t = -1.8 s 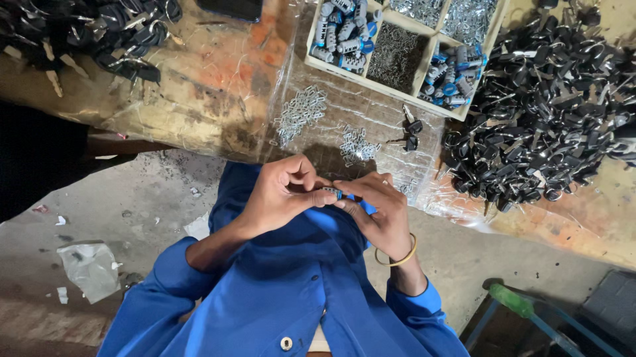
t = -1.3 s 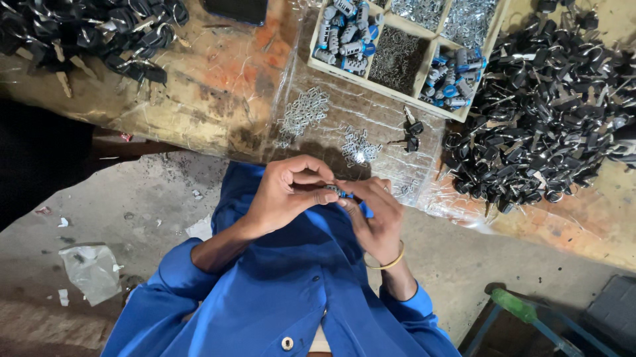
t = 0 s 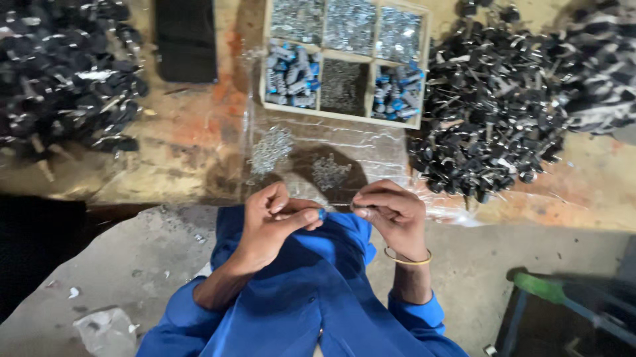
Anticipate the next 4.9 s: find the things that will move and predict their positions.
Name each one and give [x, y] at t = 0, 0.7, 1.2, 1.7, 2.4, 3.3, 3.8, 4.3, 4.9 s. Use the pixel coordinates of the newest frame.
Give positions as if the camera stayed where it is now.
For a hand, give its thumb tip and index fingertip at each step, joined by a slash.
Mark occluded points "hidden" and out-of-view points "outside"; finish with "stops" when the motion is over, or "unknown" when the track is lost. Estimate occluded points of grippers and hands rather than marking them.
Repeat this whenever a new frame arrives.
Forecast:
grey lock cylinder with blue cap: [318, 214] [312, 220] [303, 213] [312, 234] hidden hidden hidden hidden hidden
black-headed keys on a ring: [354, 206] [326, 221] [323, 212] [333, 233] hidden hidden hidden hidden hidden
grey lock cylinder with blue cap: hidden hidden hidden hidden hidden [381, 82] [341, 80] [335, 73] [334, 72]
black-headed keys on a ring: hidden hidden hidden hidden hidden hidden [383, 152] [371, 144] [371, 144]
left hand: [309, 213]/[279, 210] [306, 221]/[274, 223] [306, 221]/[290, 212] [307, 228]/[306, 214] [340, 183]/[344, 169] [383, 93]/[369, 86] [340, 85]/[339, 71] [332, 80]/[332, 66] [330, 79]/[330, 65]
right hand: [357, 211]/[357, 200] [326, 233]/[321, 224] [322, 218]/[322, 207] [337, 238]/[335, 231] [423, 151]/[427, 146] [455, 140]/[461, 145] [380, 159]/[391, 149] [404, 54]/[402, 35] [390, 57]/[384, 24]

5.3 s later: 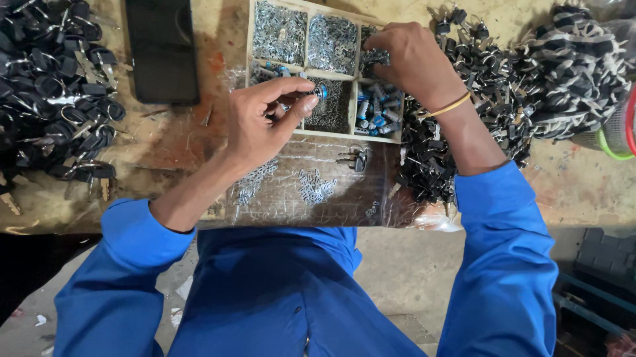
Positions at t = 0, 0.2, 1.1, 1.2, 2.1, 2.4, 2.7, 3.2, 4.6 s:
pinch of small silver lock wafers: hidden [382, 52] [394, 43] [391, 47] [369, 197] [360, 194] [357, 197] [358, 200] [356, 203]
right hand: [371, 70]/[366, 48] [372, 65]/[367, 44] [379, 50]/[377, 34] [378, 52]/[376, 34] [366, 204]/[362, 194] [365, 210]/[359, 198] [363, 215]/[358, 201] [374, 211]/[368, 199] [359, 170]/[363, 161]

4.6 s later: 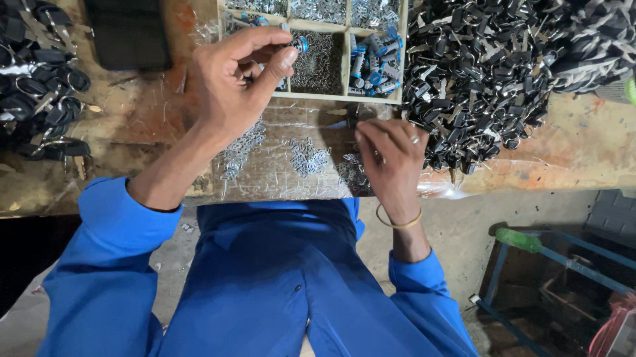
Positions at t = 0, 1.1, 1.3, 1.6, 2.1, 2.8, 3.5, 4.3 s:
grey lock cylinder with blue cap: [297, 45] [298, 46] [299, 45] [298, 42] [256, 2] hidden hidden hidden
pinch of small silver lock wafers: [354, 173] [377, 162] [374, 161] [349, 172] stops
pinch of small silver lock wafers: hidden hidden hidden hidden hidden outside outside [310, 166]
left hand: [289, 54]/[287, 40] [289, 56]/[287, 42] [292, 54]/[291, 39] [290, 51]/[290, 33] [251, 15]/outside [251, 12]/outside [249, 11]/outside [245, 8]/outside
right hand: [356, 137]/[360, 127] [320, 199]/[352, 148] [324, 207]/[355, 152] [368, 130]/[360, 116] [317, 15]/outside [312, 11]/outside outside [312, 174]/[299, 163]

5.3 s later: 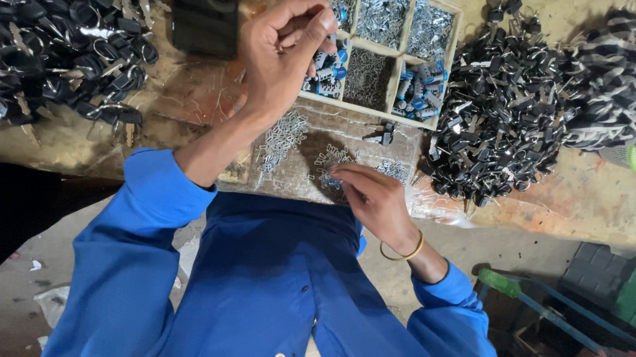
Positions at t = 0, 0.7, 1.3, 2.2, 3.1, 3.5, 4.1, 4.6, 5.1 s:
grey lock cylinder with blue cap: hidden hidden [351, 33] [364, 63] [360, 73] [358, 77] [361, 76] stops
left hand: [323, 23]/[328, 9] [324, 28]/[330, 13] [345, 42]/[346, 19] [357, 75]/[360, 52] [356, 87]/[359, 64] stops
right hand: [344, 185]/[335, 175] [297, 217]/[325, 157] [328, 186]/[349, 147] [366, 87]/[371, 78] [379, 73]/[383, 66] [373, 79]/[368, 69] [375, 78]/[375, 69] [385, 76]/[383, 55] [379, 71]/[383, 68]

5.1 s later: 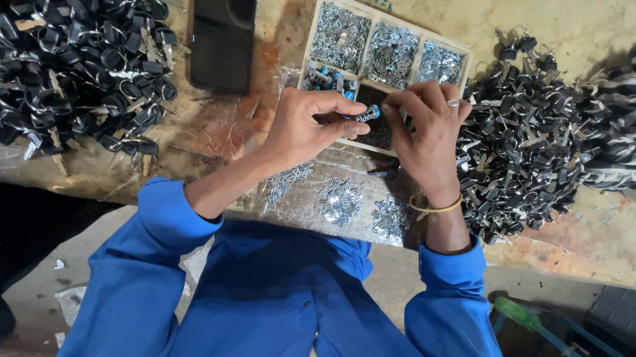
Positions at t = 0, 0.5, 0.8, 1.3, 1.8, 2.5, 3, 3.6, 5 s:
right hand: [386, 110]/[390, 107] [391, 105]/[392, 99] [376, 120]/[377, 111] [374, 128]/[376, 118] [371, 123]/[381, 121] [379, 115]/[381, 109] [390, 109]/[390, 99] [378, 125]/[379, 115] [383, 118]/[383, 115]

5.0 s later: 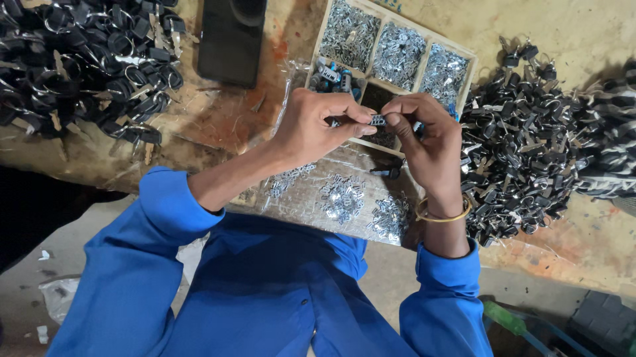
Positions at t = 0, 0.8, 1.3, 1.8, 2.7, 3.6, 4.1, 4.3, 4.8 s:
grey lock cylinder with blue cap: [377, 120] [376, 106] [326, 150] [306, 222] [307, 219] [256, 209] [269, 215] [276, 217] [301, 218]
left hand: [367, 128]/[366, 117] [368, 116]/[363, 104] [317, 158]/[310, 150] [302, 230]/[299, 216] [302, 229]/[301, 218] [253, 221]/[246, 213] [267, 226]/[261, 216] [271, 229]/[267, 219] [296, 229]/[293, 217]
right hand: [388, 117]/[389, 113] [417, 175]/[425, 159] [335, 242]/[343, 229] [347, 236]/[352, 235] [317, 230]/[317, 221] [307, 211]/[317, 187] [302, 228]/[314, 204] [308, 228]/[308, 225] [316, 228]/[318, 220]

